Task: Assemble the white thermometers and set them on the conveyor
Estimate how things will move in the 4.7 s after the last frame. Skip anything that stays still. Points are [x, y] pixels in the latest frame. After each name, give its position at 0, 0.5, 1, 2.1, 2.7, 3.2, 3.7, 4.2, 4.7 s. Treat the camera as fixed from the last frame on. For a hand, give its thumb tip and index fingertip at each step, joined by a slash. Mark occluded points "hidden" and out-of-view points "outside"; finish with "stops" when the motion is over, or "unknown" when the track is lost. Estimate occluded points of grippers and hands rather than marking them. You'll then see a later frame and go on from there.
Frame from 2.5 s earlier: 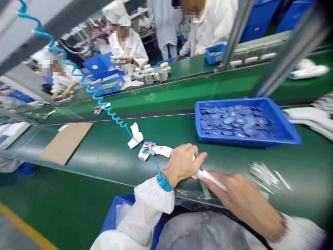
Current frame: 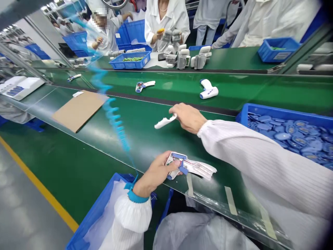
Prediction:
white thermometer body with blue display: [188, 167] [195, 161] [198, 160] [191, 158] [180, 158] [180, 158] [205, 167] [240, 197] [253, 200]
white thermometer half shell: [166, 122] [229, 170] [249, 175] [249, 175] [231, 170] [193, 163] [205, 173] [232, 202] [243, 205]
white thermometer body with blue display: [145, 85] [145, 85] [145, 85] [145, 85] [184, 84] [165, 116] stops
left hand: [184, 161]/[183, 161] [192, 156]/[193, 159] [196, 157]/[197, 158] [192, 155]/[193, 158] [178, 95]/[176, 91] [155, 128]/[155, 125] [200, 171]/[197, 156] [222, 186]/[227, 170] [225, 190]/[233, 171]
right hand: [177, 117]/[173, 115] [234, 179]/[239, 168] [198, 164]/[200, 155] [199, 163]/[201, 154] [251, 176]/[252, 167] [209, 172]/[211, 163] [201, 174]/[207, 169] [244, 212]/[224, 181] [273, 204]/[255, 211]

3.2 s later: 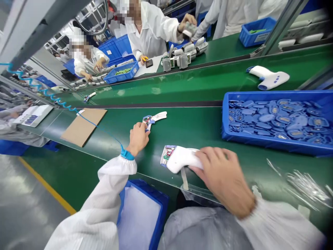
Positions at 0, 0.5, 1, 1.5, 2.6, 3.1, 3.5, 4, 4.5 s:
white thermometer body with blue display: [168, 156] [196, 161] [226, 184] [235, 184] [227, 168] [228, 164] [214, 153] [220, 149] [228, 155]
white thermometer half shell: [185, 158] [198, 166] [222, 190] [230, 190] hidden hidden hidden hidden hidden
small blue oval cap: hidden hidden hidden hidden hidden hidden hidden [240, 144] [261, 162]
left hand: [147, 131]/[147, 128] [189, 165]/[186, 151] [210, 176]/[213, 160] [211, 179]/[215, 160] [234, 179]/[227, 171] [232, 174]/[218, 165] [207, 158]/[205, 155] [232, 153]/[227, 151] [236, 164]/[240, 150]
right hand: [196, 164]/[198, 156] [190, 167]/[197, 162] [221, 195]/[208, 170] [244, 184]/[233, 193] [238, 143]/[244, 172] [251, 126]/[248, 141] [231, 114]/[235, 111] [246, 143]/[230, 140] [264, 156]/[240, 144]

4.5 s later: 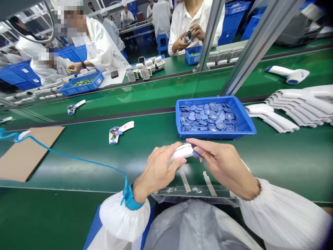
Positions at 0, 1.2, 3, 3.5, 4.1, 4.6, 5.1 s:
white thermometer body with blue display: [181, 152] [184, 153] [151, 152] [221, 76] stops
white thermometer body with blue display: [76, 107] [76, 107] [76, 107] [103, 96] [155, 120] [226, 187] [233, 173]
small blue oval cap: [196, 153] [197, 151] [172, 154] hidden hidden hidden hidden
left hand: [183, 158]/[186, 146] [187, 158]/[189, 146] [148, 134]/[142, 144] [128, 102]/[124, 102] [153, 142]/[150, 142] [212, 181]/[206, 175] [211, 173]/[204, 167]
right hand: [196, 148]/[184, 141] [199, 153]/[185, 140] [194, 166]/[192, 155] unknown

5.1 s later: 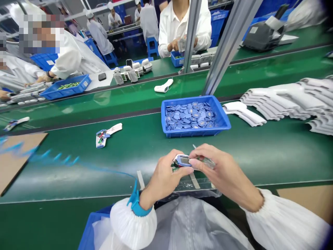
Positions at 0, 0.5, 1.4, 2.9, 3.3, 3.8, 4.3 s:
white thermometer body with blue display: [187, 161] [184, 156] [182, 150] [158, 161] [165, 158] [148, 146] [154, 146]
white thermometer half shell: [243, 111] [243, 111] [214, 145] [163, 162] hidden hidden hidden
small blue oval cap: hidden hidden hidden hidden hidden [177, 127] [170, 139]
left hand: [192, 167]/[187, 163] [188, 159]/[186, 158] [175, 144]/[186, 152] [164, 168]/[158, 167] [170, 164]/[166, 161] [163, 149]/[163, 146] [166, 150]/[166, 141]
right hand: [195, 158]/[194, 161] [219, 154]/[225, 161] [225, 151]/[227, 141] [179, 128]/[180, 136] [176, 119]/[175, 116] [173, 128]/[172, 124] [166, 143]/[163, 137]

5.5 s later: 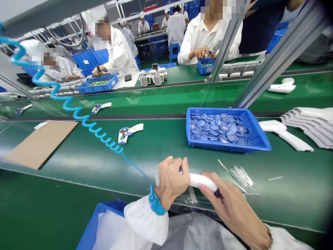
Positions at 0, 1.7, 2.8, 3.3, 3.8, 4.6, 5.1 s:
white thermometer body with blue display: [195, 180] [197, 92] stops
white thermometer body with blue display: [101, 107] [101, 107] [101, 107] [139, 103] [136, 99] [204, 169] [202, 166]
bunch of clear film strips: [241, 177] [260, 169] hidden hidden hidden hidden hidden
left hand: [185, 159]/[181, 175] [158, 124]/[157, 125] outside [139, 103]/[136, 103] [135, 95]/[136, 101] [193, 170]/[197, 170] [193, 163]/[190, 161]
right hand: [200, 186]/[199, 183] [264, 173]/[261, 176] unknown

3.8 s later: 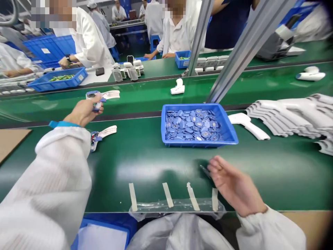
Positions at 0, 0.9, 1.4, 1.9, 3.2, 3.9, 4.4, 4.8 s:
white thermometer body with blue display: [102, 97] [168, 176] [166, 175] [175, 179] [161, 189] [137, 163] [153, 181] [158, 172]
white thermometer half shell: [248, 124] [248, 124] [245, 124] hidden [160, 190] hidden hidden hidden
small blue oval cap: hidden hidden hidden hidden hidden hidden [167, 158] [173, 161]
left hand: [99, 92]/[102, 100] [165, 176]/[170, 175] [162, 169]/[163, 166] [168, 164]/[176, 170] [178, 188]/[170, 180] [144, 166]/[143, 161] [164, 168]/[167, 164] [165, 170]/[168, 159]
right hand: [218, 157]/[213, 161] [207, 192]/[208, 195] [243, 127]/[250, 130] unknown

